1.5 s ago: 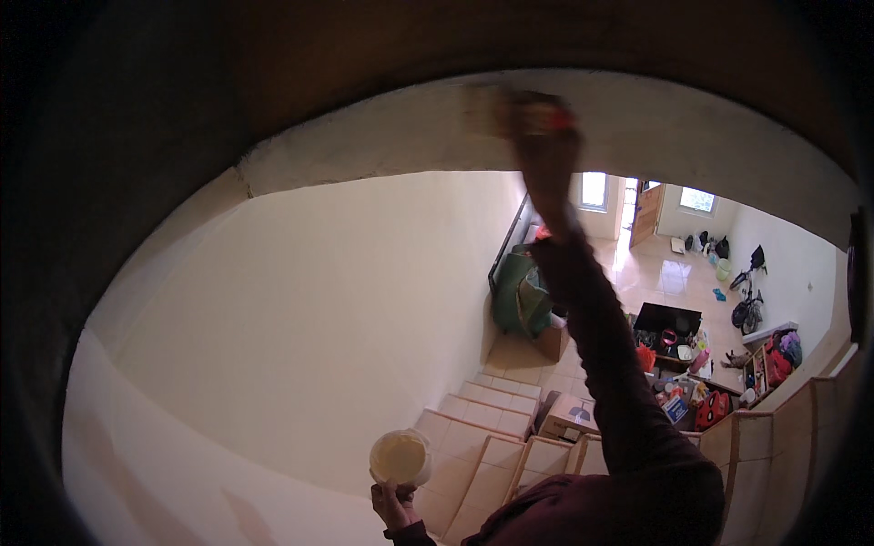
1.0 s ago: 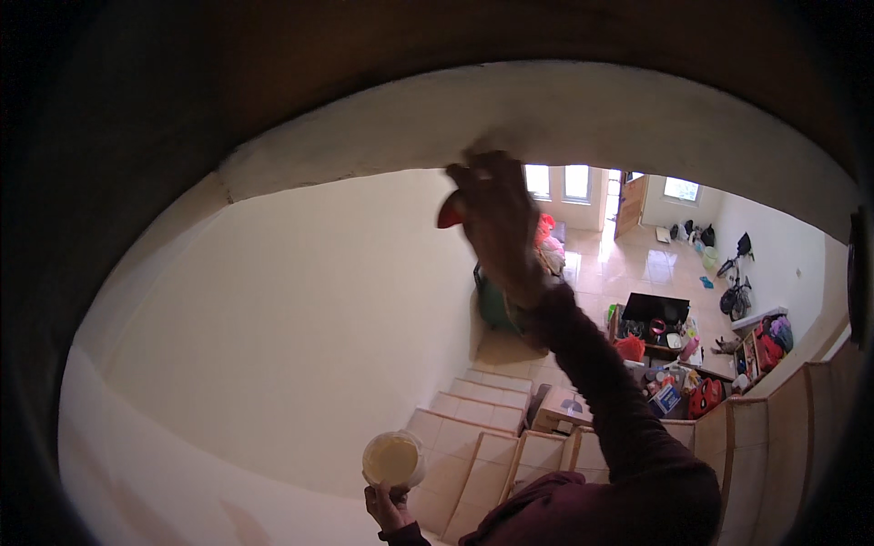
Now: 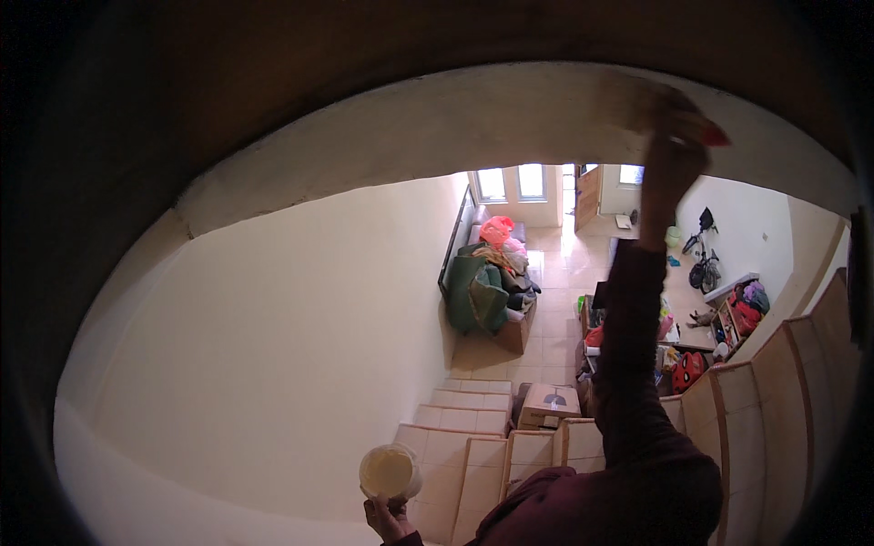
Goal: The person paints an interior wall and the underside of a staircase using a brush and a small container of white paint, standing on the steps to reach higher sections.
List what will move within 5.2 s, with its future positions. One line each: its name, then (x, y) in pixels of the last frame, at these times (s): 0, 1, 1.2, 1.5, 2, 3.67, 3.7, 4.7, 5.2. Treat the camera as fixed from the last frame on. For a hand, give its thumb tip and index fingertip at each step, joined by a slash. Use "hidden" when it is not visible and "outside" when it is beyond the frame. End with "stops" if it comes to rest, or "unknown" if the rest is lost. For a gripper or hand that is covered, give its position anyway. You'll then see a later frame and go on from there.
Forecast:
red-tipped paintbrush: (660, 113) (596, 157) (355, 181) (489, 151) (536, 272) (367, 436) (367, 434) (304, 340) (209, 174)
small plastic paint container: (391, 474) (390, 479) (392, 472) (388, 470) (388, 454) (371, 459) (372, 457) (350, 441) (357, 461)
left hand: (382, 495)/(381, 502) (381, 501)/(379, 504) (385, 494)/(384, 500) (379, 487)/(381, 490) (384, 475)/(385, 481) (374, 472)/(376, 478) (375, 471)/(377, 478) (350, 453)/(353, 459) (356, 473)/(362, 477)
right hand: (655, 111)/(665, 106) (585, 157)/(581, 148) (348, 199)/(327, 191) (468, 162)/(469, 146) (568, 259)/(559, 250) (366, 436)/(365, 433) (366, 433)/(365, 431) (322, 332)/(312, 332) (198, 167)/(201, 161)

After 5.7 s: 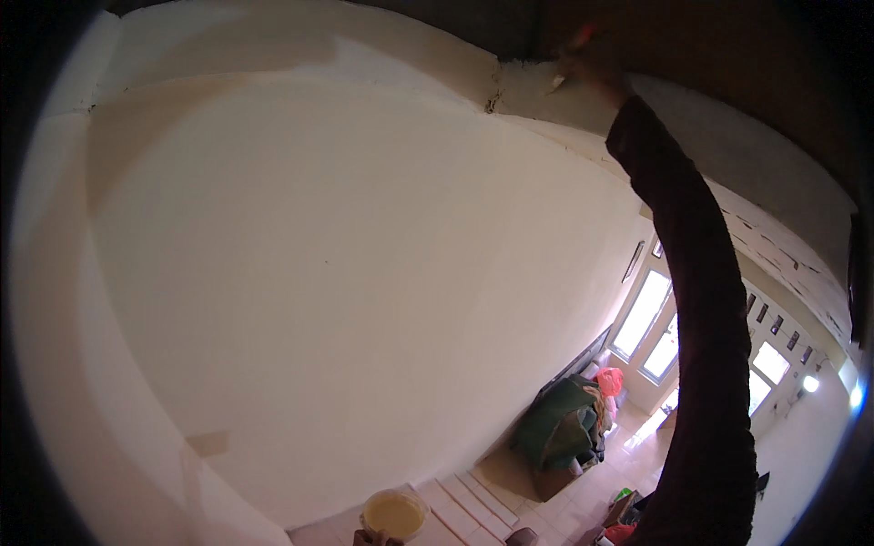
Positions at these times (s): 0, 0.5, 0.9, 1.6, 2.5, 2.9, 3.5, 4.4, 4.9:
red-tipped paintbrush: (567, 68) (567, 65) (553, 69) (513, 80) (526, 77) (526, 63) (590, 53) (529, 64) (543, 66)
small plastic paint container: (393, 516) (393, 514) (389, 517) (385, 522) (398, 518) (391, 521) (387, 517) (376, 524) (383, 525)
left hand: (382, 529)/(380, 537) (383, 529)/(381, 536) (379, 530)/(377, 537) (375, 537)/(374, 545) (387, 532)/(386, 541) (382, 537)/(380, 544) (376, 531)/(374, 538) (366, 540)/outside (371, 539)/(370, 544)
right hand: (559, 43)/(565, 43) (566, 54)/(572, 49) (553, 47)/(563, 48) (507, 69)/(518, 67) (523, 73)/(534, 65) (526, 51)/(529, 49) (582, 48)/(582, 43) (529, 47)/(533, 48) (536, 62)/(531, 58)

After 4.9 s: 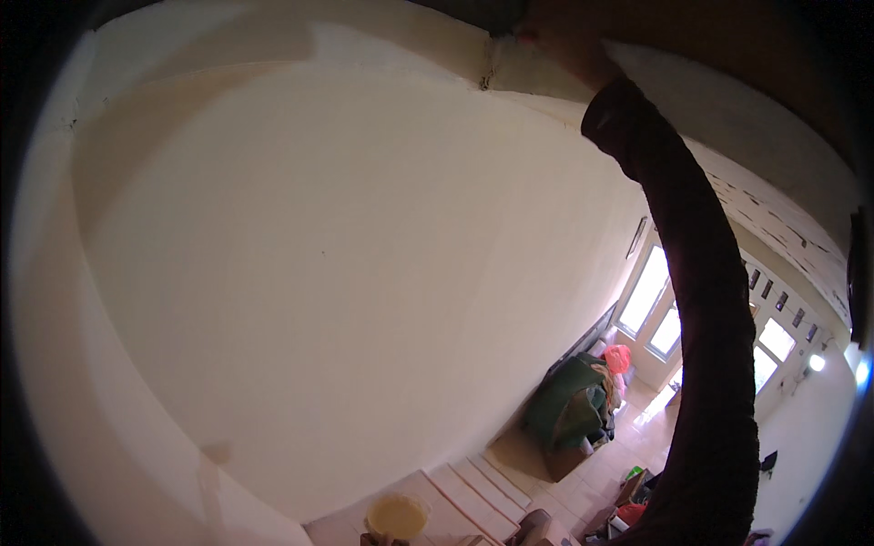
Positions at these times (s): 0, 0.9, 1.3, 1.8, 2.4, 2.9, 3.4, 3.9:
red-tipped paintbrush: (538, 37) (548, 8) (552, 49) (639, 35) (709, 67) (674, 97) (508, 55) (559, 77)
right hand: (530, 34)/(524, 29) outside (559, 31)/(559, 31) (610, 22)/(617, 12) (673, 66)/(687, 60) (666, 78)/(676, 71) (495, 66)/(493, 60) (533, 77)/(542, 70)

